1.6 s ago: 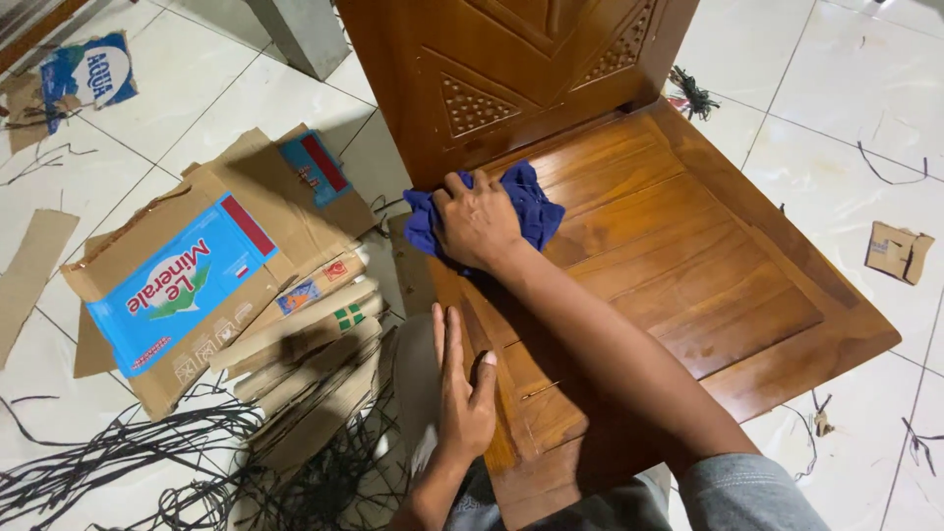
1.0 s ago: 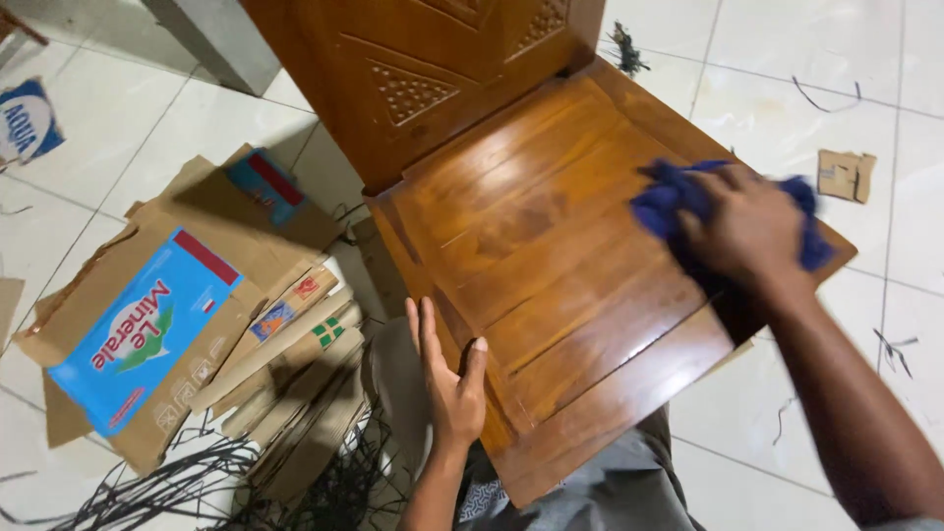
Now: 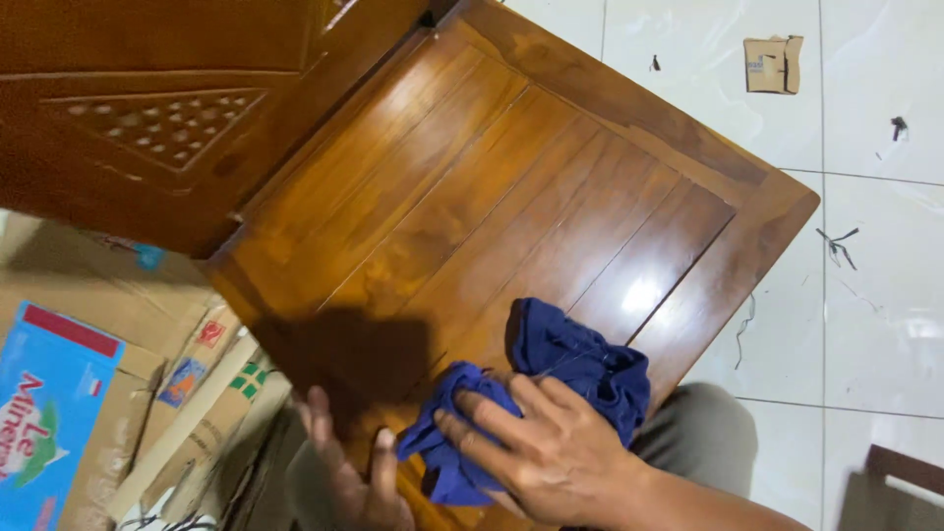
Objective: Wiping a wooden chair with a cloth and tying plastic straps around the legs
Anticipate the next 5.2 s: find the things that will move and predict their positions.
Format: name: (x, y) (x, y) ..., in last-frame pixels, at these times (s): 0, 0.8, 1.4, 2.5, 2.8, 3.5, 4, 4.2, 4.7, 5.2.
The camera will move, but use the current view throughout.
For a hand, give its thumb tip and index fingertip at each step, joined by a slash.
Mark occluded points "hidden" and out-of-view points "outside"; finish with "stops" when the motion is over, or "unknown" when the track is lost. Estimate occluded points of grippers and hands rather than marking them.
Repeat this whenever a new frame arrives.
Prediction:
blue cloth: (538, 386) (547, 401) (694, 408) (631, 405) stops
short folded cardboard piece: hidden hidden (495, 445) (490, 455) (483, 459) outside (463, 523) stops
long cardboard strip: hidden hidden hidden hidden hidden hidden (241, 486) (235, 491) (256, 517) outside
left hand: (385, 447)/(322, 402) (376, 505)/(308, 471) (446, 426)/(421, 418) (467, 371)/(458, 360) (461, 406)/(474, 408) (351, 401)/(340, 384) (314, 424)/(310, 407) (306, 409)/(305, 405) (341, 424)/(340, 408) (357, 433)/(343, 412)
right hand: (479, 472)/(443, 412) (489, 505)/(483, 465) (661, 427)/(663, 406) (504, 489)/(506, 463) (505, 468)/(513, 437) (480, 512)/(484, 488) (480, 498)/(483, 481) stops

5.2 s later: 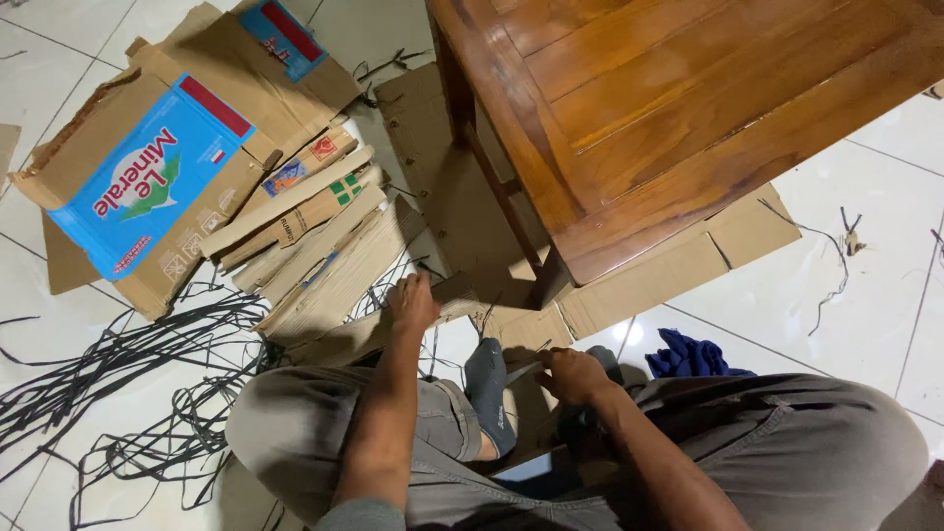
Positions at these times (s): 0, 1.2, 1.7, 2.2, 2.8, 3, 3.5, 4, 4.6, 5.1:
short folded cardboard piece: (527, 386) (528, 383) (508, 299) (562, 293) (557, 295) (555, 292) (555, 287) stops
long cardboard strip: (366, 329) (409, 331) stops
black plastic strap: hidden hidden hidden hidden hidden hidden hidden hidden (487, 325) (561, 318)
left hand: (433, 302)/(425, 282) (438, 281)/(432, 283) (501, 292)/(497, 292) (551, 298)/(550, 271) (584, 293)/(569, 310) (576, 275)/(571, 312) (509, 271)/(506, 253) (539, 302)/(526, 298) (519, 361)/(513, 357) (540, 340)/(549, 332)
right hand: (541, 378)/(545, 369) (542, 374)/(542, 362) (532, 341)/(537, 290) (569, 311)/(577, 300) (559, 302)/(581, 272) (557, 304)/(578, 272) (549, 302)/(590, 270) (560, 299)/(587, 269) (560, 304)/(603, 276) (600, 297)/(601, 296)

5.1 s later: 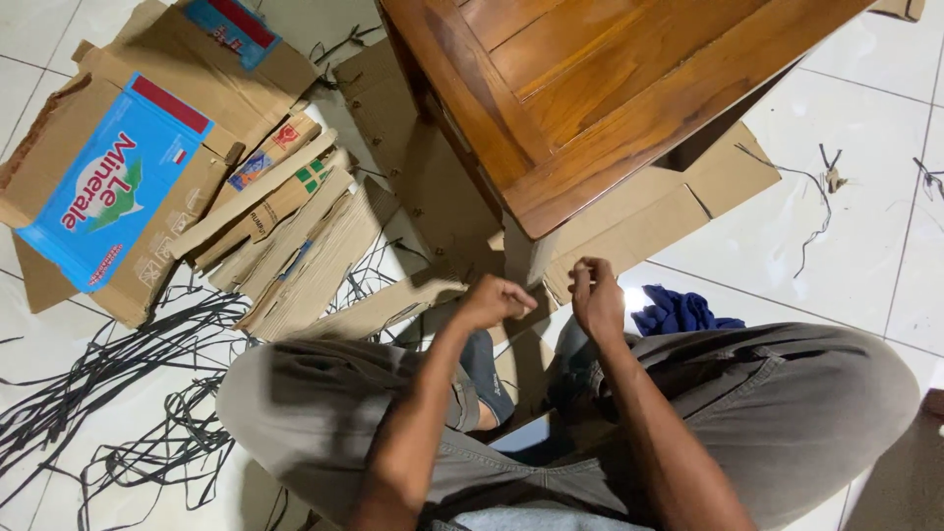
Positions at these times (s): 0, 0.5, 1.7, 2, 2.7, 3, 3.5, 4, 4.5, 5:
black plastic strap: (543, 289) (534, 283) (519, 293) (518, 291) (596, 231) (567, 226) (539, 256) (521, 262) (503, 259) (503, 257)
left hand: (524, 313)/(533, 305) (517, 282)/(513, 268) (489, 264)/(485, 264) (504, 264)/(500, 263) (566, 258)/(522, 255) (565, 240)/(522, 212) (534, 270)/(541, 275) (529, 276)/(519, 278) (508, 228)/(517, 227) (496, 224)/(503, 227)
right hand: (578, 264)/(580, 263) (549, 275)/(530, 289) (543, 321)/(545, 302) (528, 295)/(525, 294) (614, 230)/(611, 240) (573, 223)/(571, 227) (530, 259)/(549, 240) (515, 263)/(531, 226) (519, 266)/(537, 226) (522, 262)/(541, 223)

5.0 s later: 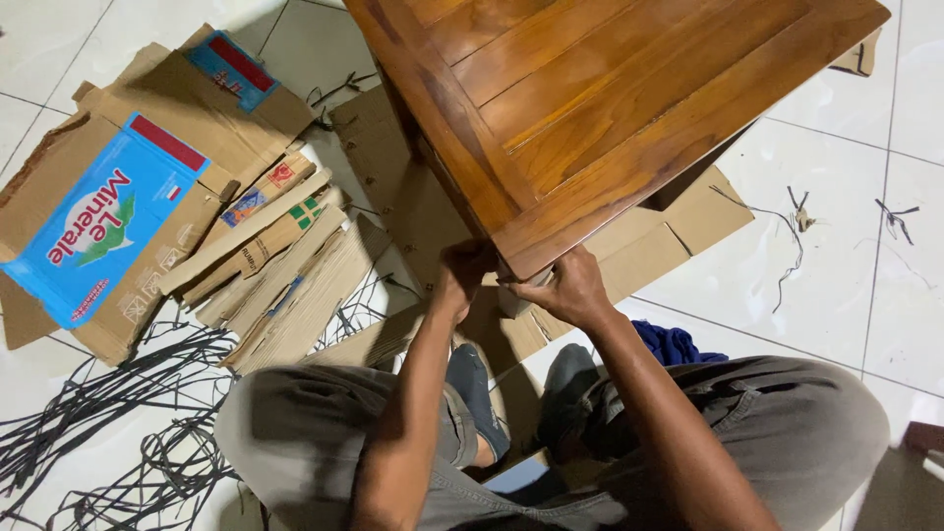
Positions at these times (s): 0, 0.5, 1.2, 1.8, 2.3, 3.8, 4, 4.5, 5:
black plastic strap: (497, 283) (493, 283) (529, 290) (528, 307) (528, 301) stops
left hand: (491, 252)/(497, 254) (470, 270)/(478, 265) (521, 279)/(529, 286) (531, 297)/(534, 298) (529, 316)/(528, 309) (532, 308)/(534, 303) (526, 302)/(528, 300) stops
right hand: (517, 288)/(535, 252) (517, 289)/(535, 251) (542, 289)/(563, 270) (521, 335)/(525, 342) (539, 303)/(540, 295) (540, 308)/(527, 288) (544, 313)/(530, 292) (553, 321)/(540, 305) (541, 308)/(543, 289)

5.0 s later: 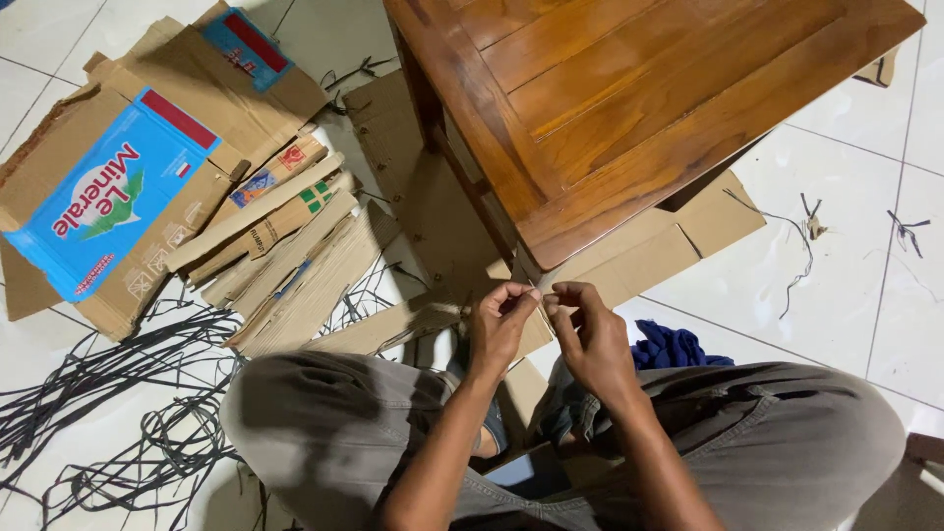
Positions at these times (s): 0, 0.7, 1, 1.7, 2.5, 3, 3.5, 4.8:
black plastic strap: (541, 298) (540, 295) (532, 291) (538, 287) (535, 288) (538, 281) stops
left hand: (539, 296)/(538, 297) (533, 303)/(536, 300) (511, 280)/(529, 287) (532, 290)/(530, 285) (526, 290)/(528, 288) (515, 281)/(514, 281) (518, 287)/(520, 287) (520, 290)/(527, 294)
right hand: (555, 310)/(557, 290) (545, 304)/(541, 294) (543, 297)/(542, 296) (544, 295)/(540, 286) (545, 295)/(545, 289) (556, 281)/(557, 281) stops

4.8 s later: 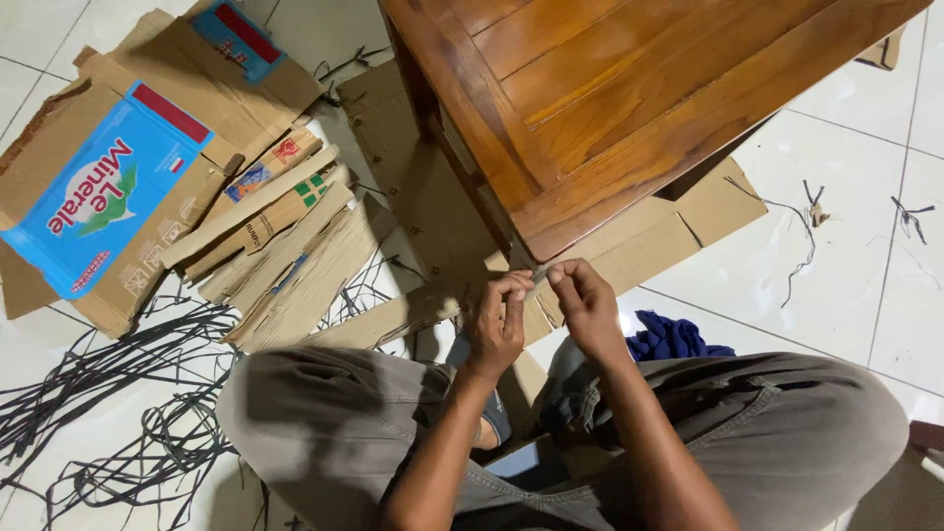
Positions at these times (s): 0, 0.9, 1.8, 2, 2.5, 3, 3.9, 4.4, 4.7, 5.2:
left hand: (519, 287)/(526, 291) (529, 284)/(533, 285) (526, 283)/(535, 276) (528, 284)/(537, 276) (524, 281)/(531, 274) (525, 278)/(533, 273) (527, 279)/(528, 273) (530, 279)/(535, 271) (531, 276)/(534, 269) (528, 270)/(529, 266)
right hand: (553, 276)/(549, 279) (533, 283)/(533, 279) (542, 278)/(542, 282) (545, 277)/(543, 282) (547, 274)/(558, 277) (545, 273)/(544, 272) (540, 279)/(541, 276) (539, 281)/(540, 276) (540, 281)/(542, 276) (558, 280)/(559, 281)

